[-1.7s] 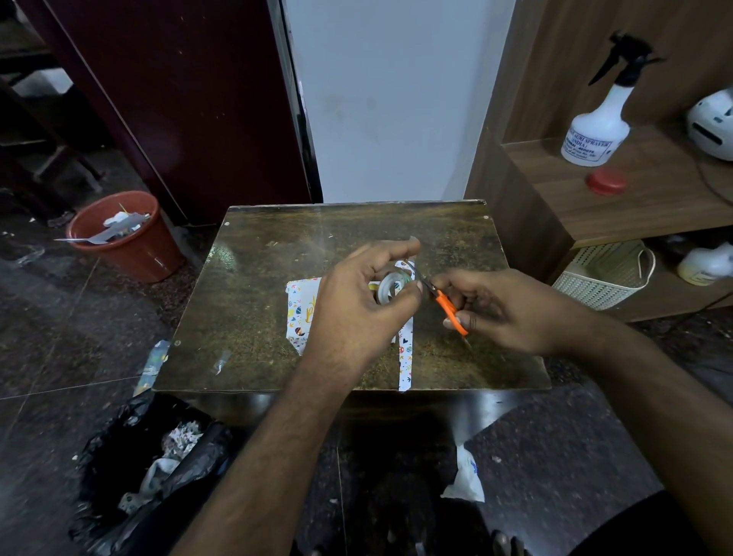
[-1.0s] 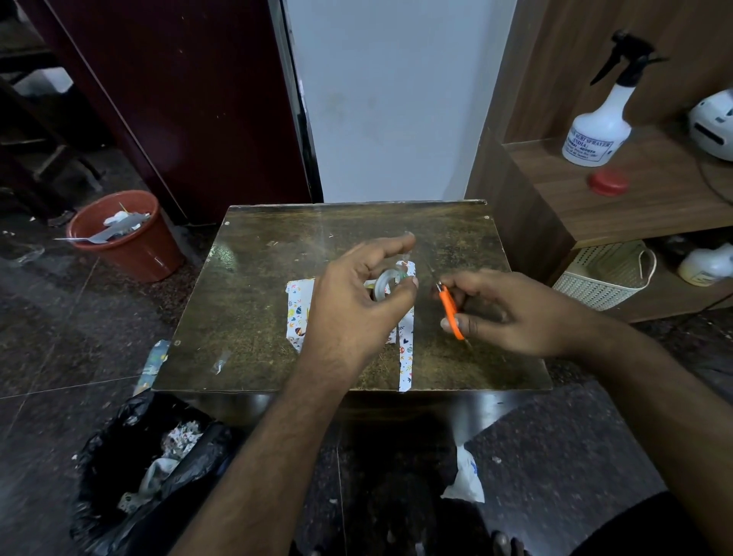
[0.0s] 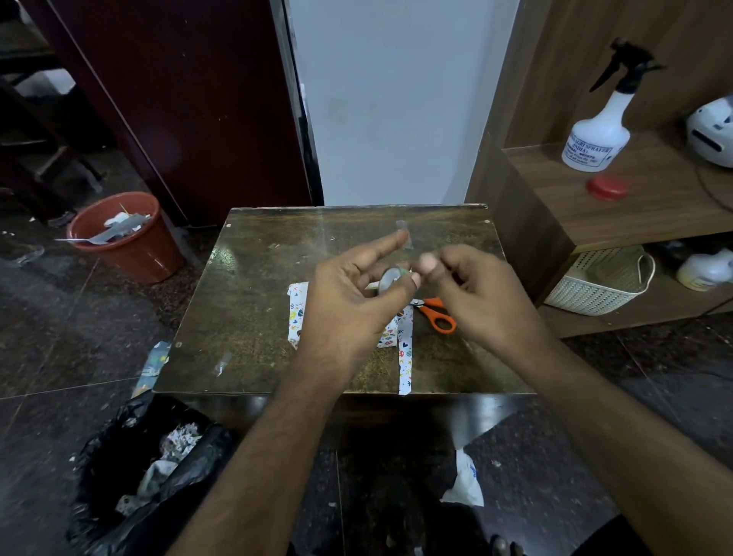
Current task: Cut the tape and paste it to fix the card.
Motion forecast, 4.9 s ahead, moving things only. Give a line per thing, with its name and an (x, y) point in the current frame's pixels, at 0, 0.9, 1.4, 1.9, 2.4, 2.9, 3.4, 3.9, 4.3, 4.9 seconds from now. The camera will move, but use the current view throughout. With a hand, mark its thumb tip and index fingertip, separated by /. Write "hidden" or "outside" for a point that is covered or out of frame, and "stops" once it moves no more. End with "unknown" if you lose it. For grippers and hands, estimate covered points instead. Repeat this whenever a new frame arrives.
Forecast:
small roll of clear tape: (393, 281) (410, 293) (416, 299) (415, 285) (420, 292) (420, 298) (415, 286) (419, 285) (427, 291) (409, 273)
small piece of clear tape: (403, 233) (414, 229) (428, 232) (413, 213) (422, 217) (422, 220) (412, 210) (422, 206) (429, 210) (403, 205)
left hand: (415, 281)/(403, 234) (436, 301)/(417, 233) (441, 311)/(428, 233) (437, 298)/(415, 219) (444, 306)/(420, 223) (441, 313)/(420, 232) (438, 302)/(413, 218) (429, 298)/(425, 220) (429, 304)/(428, 223) (433, 291)/(405, 208)
right hand: (421, 257)/(426, 287) (428, 268)/(420, 265) (427, 274)/(429, 286) (438, 266)/(423, 251) (441, 276)/(434, 274) (437, 277)/(440, 282) (430, 273)/(421, 264) (436, 248)/(425, 282) (434, 275)/(426, 291) (436, 265)/(422, 243)

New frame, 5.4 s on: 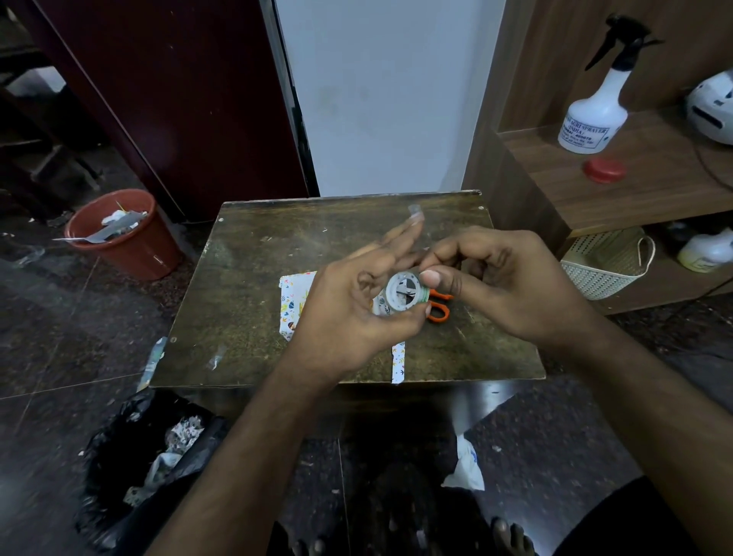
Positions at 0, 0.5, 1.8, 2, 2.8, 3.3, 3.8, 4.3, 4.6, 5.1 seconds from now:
small roll of clear tape: (405, 291) (404, 290) (394, 276) (393, 274) (393, 273) (430, 267) (447, 288) hidden hidden hidden
small piece of clear tape: (416, 213) (407, 216) (385, 223) (384, 224) (389, 209) (425, 209) (427, 246) (369, 271) (355, 273) (390, 293)
left hand: (415, 311)/(403, 230) (416, 314)/(400, 231) (414, 287)/(379, 237) (412, 286)/(378, 235) (410, 286)/(381, 223) (450, 287)/(419, 220) (421, 258)/(417, 243) (342, 267)/(346, 243) (323, 269)/(323, 241) (373, 310)/(359, 268)
right hand: (423, 273)/(419, 267) (421, 268)/(424, 277) (420, 254)/(425, 255) (428, 247)/(428, 238) (416, 259)/(436, 244) (440, 255)/(451, 232) (441, 265)/(435, 255) (372, 255)/(372, 263) (356, 260)/(355, 270) (391, 284)/(389, 301)

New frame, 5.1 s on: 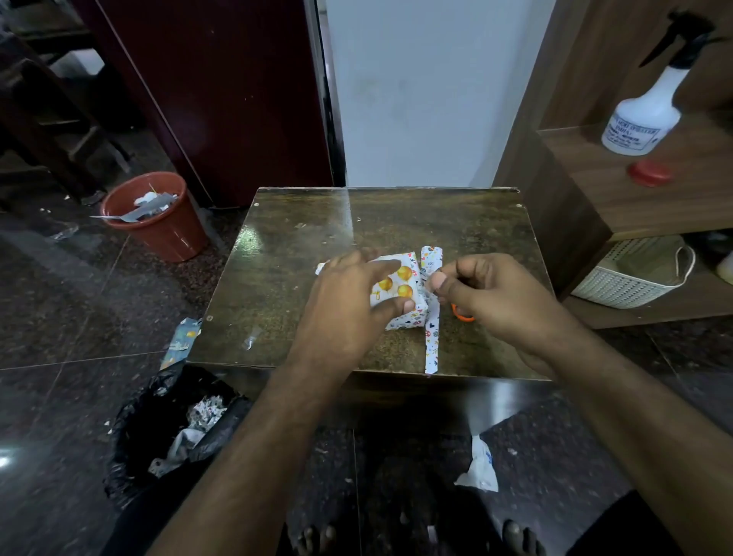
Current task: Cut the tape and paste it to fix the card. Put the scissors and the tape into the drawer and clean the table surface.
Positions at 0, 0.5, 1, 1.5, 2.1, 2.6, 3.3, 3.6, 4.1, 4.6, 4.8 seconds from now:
box wrapped in birthday paper: (378, 293) (382, 292) (379, 292) (378, 292) (374, 291) (366, 265) (366, 265) (362, 269) stops
small piece of clear tape: (429, 284) (418, 293) (420, 293) (415, 295) hidden hidden hidden hidden hidden hidden hidden
left hand: (412, 300)/(398, 258) (409, 278)/(403, 267) (421, 300)/(398, 265) (419, 300)/(397, 262) (389, 271)/(371, 249) (311, 223)/(325, 240) (377, 237)/(353, 212) (414, 242)/(414, 218) (464, 282)/(468, 262) (459, 376)/(449, 341) (446, 404)/(431, 359)
right hand: (431, 276)/(428, 293) (419, 287)/(425, 303) (423, 284)/(426, 290) (416, 287)/(424, 293) (404, 291)/(420, 262) (385, 290)/(402, 226) (442, 270)/(457, 221) (484, 273)/(495, 233) (505, 327)/(542, 267) (510, 380)/(556, 320) (499, 395)/(555, 333)

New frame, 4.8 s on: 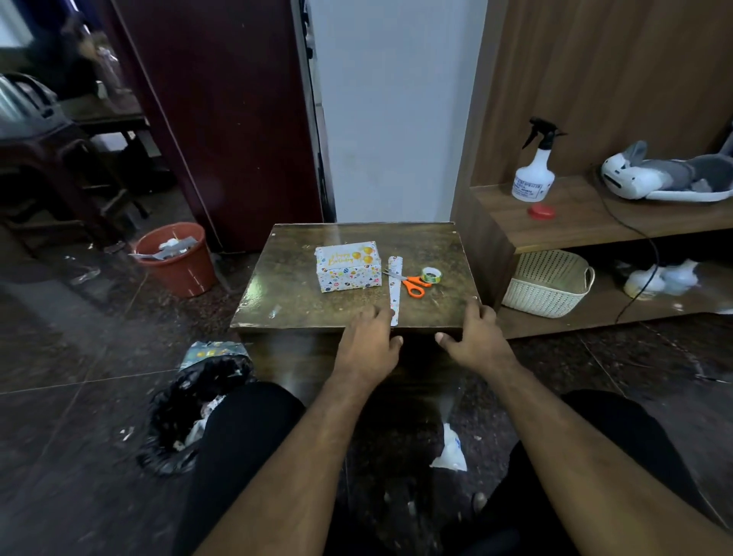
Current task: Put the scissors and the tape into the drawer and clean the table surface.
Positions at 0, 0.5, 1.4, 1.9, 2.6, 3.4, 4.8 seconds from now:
orange-handled scissors: (409, 283) (409, 283) (409, 283) (409, 283) (409, 283) (419, 278) (417, 373)
small roll of clear tape: (431, 275) (431, 275) (431, 275) (431, 275) (433, 275) (437, 277) (433, 376)
wooden cabinet door: (332, 369) (332, 369) (351, 409) (344, 438) (317, 423) stops
left hand: (400, 335)/(391, 312) (429, 357)/(425, 313) (412, 413)/(416, 312) (384, 430)/(401, 324) (413, 292)/(409, 287) (427, 304)/(428, 293) (410, 379)/(410, 371)
right hand: (436, 337)/(471, 300) (461, 321)/(493, 303) (421, 397)/(437, 308) (415, 340)/(437, 298) (431, 283)/(435, 274) (436, 286)/(436, 279) (432, 371)/(441, 369)

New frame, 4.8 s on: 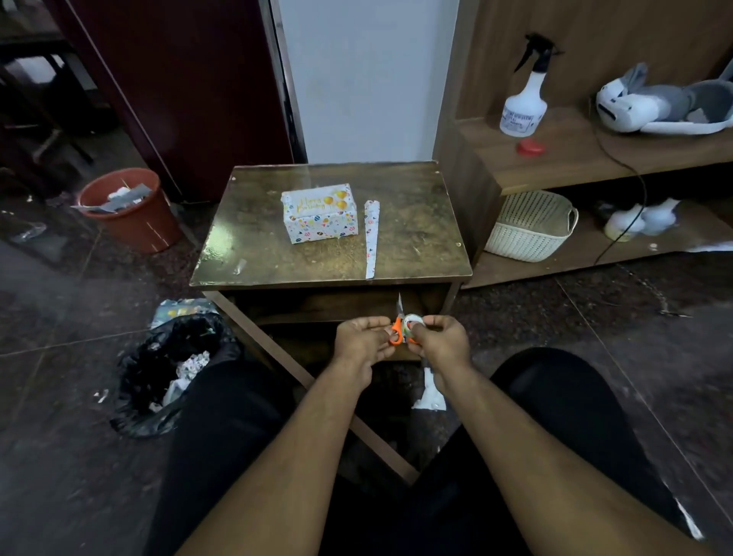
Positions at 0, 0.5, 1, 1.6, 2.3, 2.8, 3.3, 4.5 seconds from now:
orange-handled scissors: (397, 326) (389, 320) (391, 324) (385, 318) (383, 309) (386, 306) stops
small roll of clear tape: (413, 328) (413, 325) (404, 321) (399, 322) (399, 307) (406, 307) (407, 301) (407, 301)
wooden cabinet door: (307, 390) (307, 390) (307, 390) (307, 390) (307, 390) (307, 390) (307, 390) (350, 343)
left hand: (390, 332)/(390, 324) (378, 328)/(381, 320) (377, 323)/(376, 321) (374, 324)/(378, 318) (375, 309)/(372, 308) (375, 302)/(398, 305) (375, 298)/(392, 306) (333, 304)/(347, 313)
right hand: (413, 324)/(422, 321) (417, 323)/(420, 321) (406, 323)/(411, 322) (403, 324)/(406, 321) (404, 304)/(408, 305) (410, 317)/(414, 313) (406, 320)/(403, 319) (403, 333)/(400, 313)

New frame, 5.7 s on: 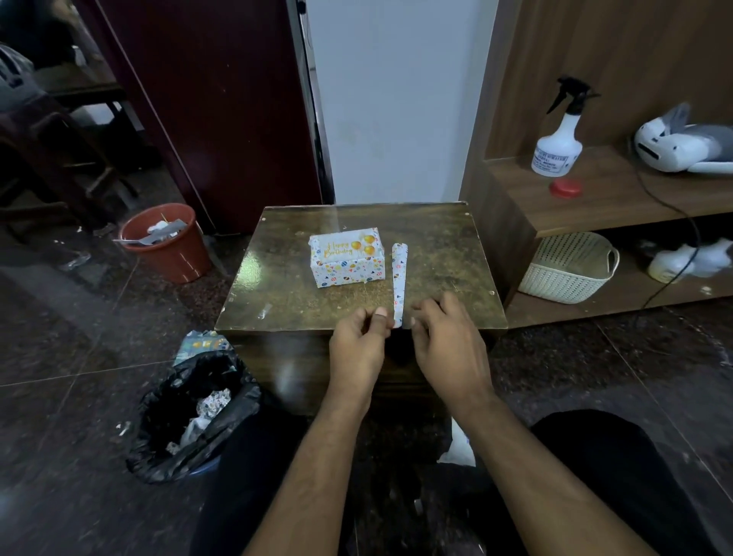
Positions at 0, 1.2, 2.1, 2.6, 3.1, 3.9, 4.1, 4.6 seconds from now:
strip of wrapping paper: (399, 284) (396, 290) (387, 290) (378, 281) (372, 271) (167, 350) (155, 360) hidden
left hand: (382, 307)/(392, 314) (390, 295)/(381, 273) (377, 283)/(378, 276) (375, 283)/(369, 274) (369, 275)/(361, 264) (137, 386)/(113, 361) (136, 407)/(108, 380) (136, 414)/(107, 391)
right hand: (416, 322)/(418, 312) (398, 283)/(401, 277) (387, 283)/(381, 275) (387, 273)/(377, 253) (372, 269)/(367, 257) (169, 347)/(161, 349) (157, 353)/(149, 356) (155, 359)/(151, 358)

